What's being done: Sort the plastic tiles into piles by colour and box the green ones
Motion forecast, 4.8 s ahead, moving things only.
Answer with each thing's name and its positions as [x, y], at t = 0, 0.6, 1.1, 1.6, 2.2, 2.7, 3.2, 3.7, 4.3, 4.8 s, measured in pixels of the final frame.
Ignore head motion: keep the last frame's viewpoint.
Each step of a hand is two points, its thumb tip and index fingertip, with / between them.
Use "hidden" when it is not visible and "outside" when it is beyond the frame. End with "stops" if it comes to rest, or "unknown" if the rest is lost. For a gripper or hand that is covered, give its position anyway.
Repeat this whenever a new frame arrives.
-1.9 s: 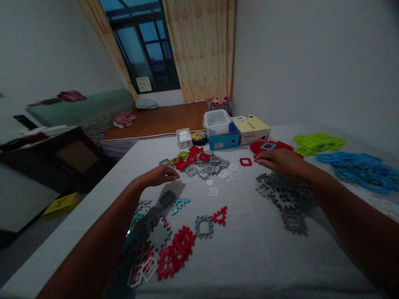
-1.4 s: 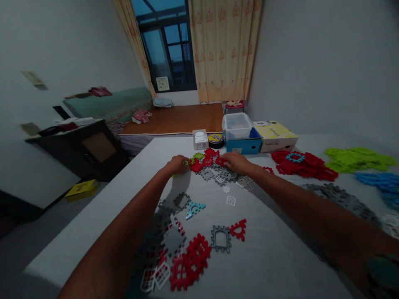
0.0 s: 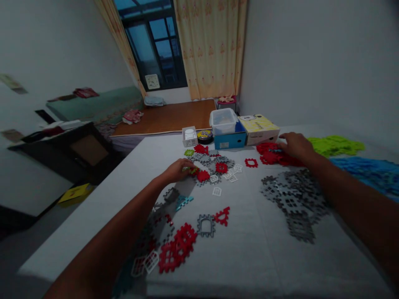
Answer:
lime green square frame tile: hidden hidden hidden [176, 174] [176, 174] [174, 175] [181, 175] [186, 171] [189, 171] [192, 170]
lime green square frame tile: [194, 171] [193, 171] [192, 170] [192, 170] [192, 170] [192, 170] [204, 168] [214, 166] [209, 170] [205, 173]
red square tile: [203, 176] [203, 176] [202, 176] [199, 172] [265, 145] hidden hidden hidden hidden hidden
red tile: hidden hidden hidden [192, 170] [192, 170] [192, 170] [200, 170] [207, 170] [208, 172] [283, 142]
left hand: [191, 171]/[197, 169] [193, 173]/[199, 173] [187, 186]/[193, 184] [187, 211]/[193, 212] unknown
right hand: [277, 143]/[277, 140] [191, 204]/[185, 201] [206, 177]/[199, 176] [202, 178]/[202, 177] [272, 140]/[267, 138] [237, 157]/[232, 155] [191, 172]/[190, 171] [214, 158]/[210, 158] [209, 172]/[205, 167] [284, 137]/[284, 138]

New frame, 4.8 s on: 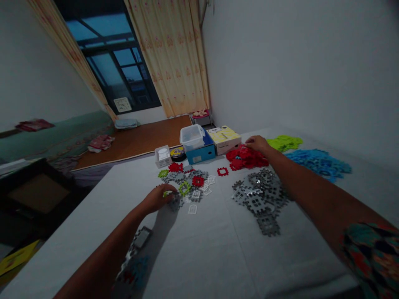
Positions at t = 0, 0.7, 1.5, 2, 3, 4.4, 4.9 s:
lime green square frame tile: [167, 194] [159, 196] [168, 201] [159, 200] [163, 201] [232, 188] [288, 135]
red square tile: [198, 181] [196, 182] [237, 152] hidden hidden hidden hidden
left hand: [174, 196]/[176, 193] [185, 199]/[187, 187] [174, 205]/[177, 200] [165, 203]/[168, 201] [159, 207]/[166, 199] [233, 186]/[231, 182] [202, 197]/[205, 194]
right hand: [245, 145]/[246, 145] [199, 189]/[196, 183] [239, 150]/[239, 146] [212, 179]/[209, 179] [194, 182]/[193, 182] [250, 182]/[244, 177] [291, 134]/[290, 134]

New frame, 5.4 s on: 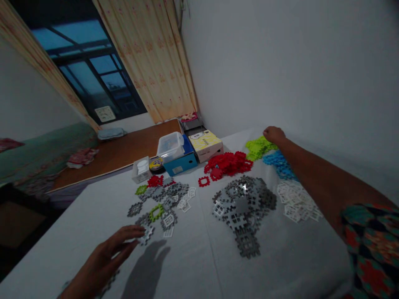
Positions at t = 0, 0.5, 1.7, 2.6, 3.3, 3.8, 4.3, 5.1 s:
left hand: [135, 245]/[143, 236] [136, 221]/[142, 217] [140, 230]/[148, 220] [225, 193]/[225, 187] [202, 191]/[204, 189] [137, 222]/[141, 212] [139, 227]/[148, 214] [150, 222]/[158, 216]
right hand: [264, 134]/[265, 134] [193, 196]/[190, 197] [156, 229]/[156, 228] [251, 170]/[248, 170] [252, 170]/[248, 167] [200, 210]/[196, 206] [170, 217]/[169, 217] [175, 218]/[175, 212]

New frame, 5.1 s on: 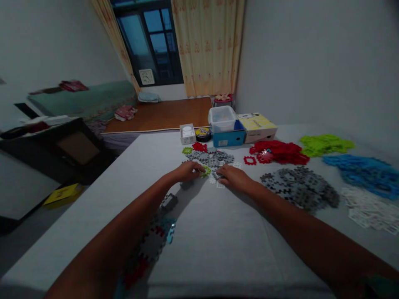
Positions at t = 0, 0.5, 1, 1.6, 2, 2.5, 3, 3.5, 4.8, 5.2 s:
left hand: [199, 174]/[204, 173] [212, 180]/[214, 176] [212, 173]/[213, 173] [237, 177]/[235, 175] [238, 185]/[240, 185] [219, 167]/[222, 165] [213, 168]/[216, 168] [213, 177]/[217, 174] [212, 175]/[213, 175] [232, 171]/[230, 171]
right hand: [221, 179]/[219, 175] [223, 179]/[222, 171] [233, 170]/[231, 170] [386, 197]/[377, 196] [325, 172]/[313, 167] [244, 181]/[242, 176] [343, 178]/[340, 177] [271, 177]/[266, 175] [229, 181]/[226, 177] [234, 172]/[232, 167]

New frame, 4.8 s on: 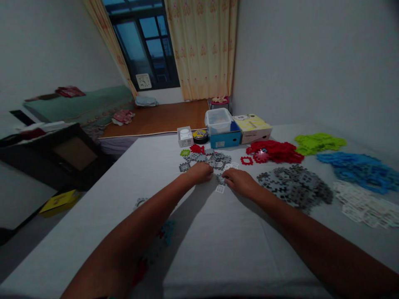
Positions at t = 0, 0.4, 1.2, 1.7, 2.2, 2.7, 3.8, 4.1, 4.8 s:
lime green square frame tile: [199, 173] [199, 173] [199, 173] [199, 173] [199, 173] [199, 173] [199, 173] [199, 173] [185, 175]
lime green tile with grey centre: [185, 153] [185, 153] [185, 153] [185, 153] [185, 153] hidden hidden [179, 167] [169, 168]
bunch of grey, blue and red tiles: [153, 237] [153, 237] [135, 281] hidden hidden hidden hidden hidden hidden
left hand: [209, 176]/[211, 176] [228, 172]/[227, 171] [149, 260]/[155, 259] [118, 298]/[122, 298] [185, 162]/[187, 159] [202, 159]/[205, 154] [182, 145]/[192, 149] [183, 151]/[187, 155] [186, 199]/[184, 177]
right hand: [226, 181]/[223, 178] [231, 172]/[229, 168] unknown

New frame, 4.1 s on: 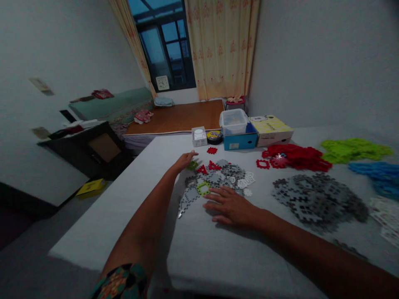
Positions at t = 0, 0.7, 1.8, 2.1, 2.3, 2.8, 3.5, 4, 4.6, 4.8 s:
lime green square frame tile: [203, 189] [198, 173] [205, 182] stops
lime green tile with grey centre: [192, 165] [183, 166] hidden hidden hidden hidden hidden hidden hidden hidden
grey square tile: [237, 183] [237, 183] [237, 183] [237, 183] [222, 204] [253, 194] [332, 235] [322, 237] hidden hidden
left hand: [197, 150]/[200, 154] [198, 197]/[197, 175] [197, 162]/[200, 164] [196, 162]/[199, 164] [198, 164]/[200, 166] [198, 164]/[199, 166] [199, 164]/[199, 165] [199, 165]/[199, 165] [201, 163]/[203, 162] [198, 162]/[200, 162]
right hand: [215, 220]/[204, 208] [227, 178]/[230, 169] [256, 195]/[251, 186] [236, 187]/[232, 183] [228, 212]/[222, 198] [251, 188]/[251, 185] [347, 231]/[348, 223] [372, 208]/[365, 200] [239, 182]/[234, 178] [227, 181]/[228, 178]

